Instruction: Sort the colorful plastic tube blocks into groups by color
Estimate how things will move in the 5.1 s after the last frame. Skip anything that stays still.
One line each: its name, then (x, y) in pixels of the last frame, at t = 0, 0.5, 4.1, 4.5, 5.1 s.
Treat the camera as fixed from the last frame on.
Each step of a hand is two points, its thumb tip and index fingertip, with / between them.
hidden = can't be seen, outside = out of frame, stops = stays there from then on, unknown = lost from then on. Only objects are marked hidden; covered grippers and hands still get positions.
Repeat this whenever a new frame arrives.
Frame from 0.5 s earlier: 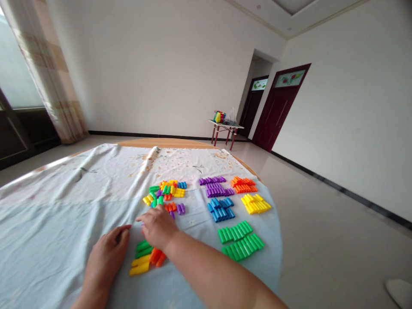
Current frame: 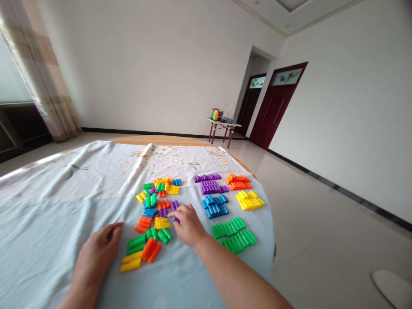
purple tube block: (177, 220) (178, 231) (214, 174) (201, 175) (203, 173)
right hand: (176, 222)/(166, 217) (182, 234)/(174, 227) (217, 177)/(211, 171) (203, 179)/(196, 173) (204, 177)/(199, 172)

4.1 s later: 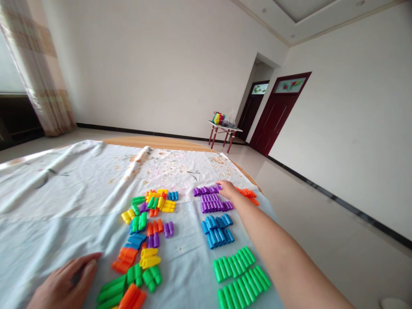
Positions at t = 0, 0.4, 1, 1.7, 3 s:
purple tube block: (218, 187) (202, 187) (205, 186) hidden hidden
yellow tube block: (150, 257) (150, 257) (150, 257) (150, 257) (165, 259)
right hand: (221, 191)/(214, 184) (204, 192)/(197, 185) (207, 191)/(200, 184) (154, 271)/(146, 261) (161, 283)/(160, 258)

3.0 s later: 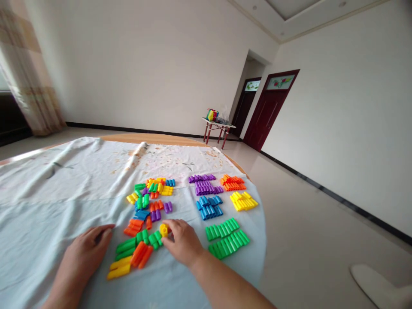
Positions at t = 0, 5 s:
left hand: (111, 231)/(114, 229) (107, 234)/(108, 235)
right hand: (163, 241)/(161, 224) (172, 245)/(163, 243)

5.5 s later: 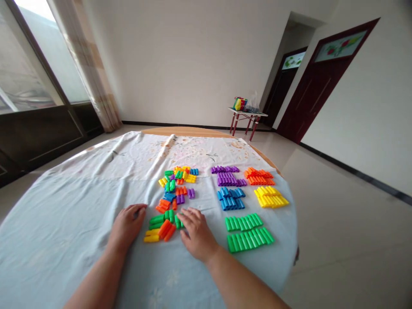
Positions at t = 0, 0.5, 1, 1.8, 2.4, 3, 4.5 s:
green tube block: (179, 221) (183, 236) (185, 232) (236, 238) stops
right hand: (181, 233)/(175, 216) (185, 227)/(180, 227) (184, 244)/(181, 228) (240, 248)/(234, 229) (238, 249)/(233, 228) (239, 220)/(232, 213) (174, 236)/(166, 224)

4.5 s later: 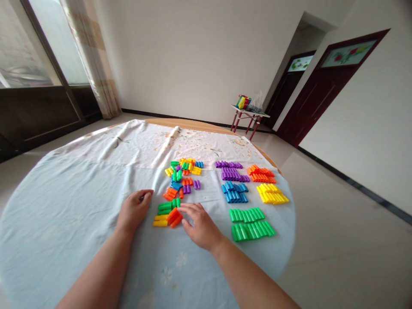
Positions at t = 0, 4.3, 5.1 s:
orange tube block: (175, 217) (262, 166) hidden
right hand: (184, 221)/(176, 210) (267, 167)/(261, 163) (199, 199)/(190, 194)

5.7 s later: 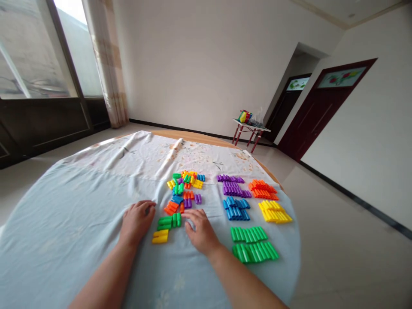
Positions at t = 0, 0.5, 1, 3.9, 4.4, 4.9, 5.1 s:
orange tube block: (171, 208) (170, 208) (199, 202) (267, 180) (268, 180) hidden hidden
right hand: (187, 224)/(179, 217) (176, 209)/(171, 203) (202, 209)/(196, 199) (271, 186)/(264, 177) (274, 176)/(268, 171) (205, 210)/(196, 206) (181, 231)/(174, 223)

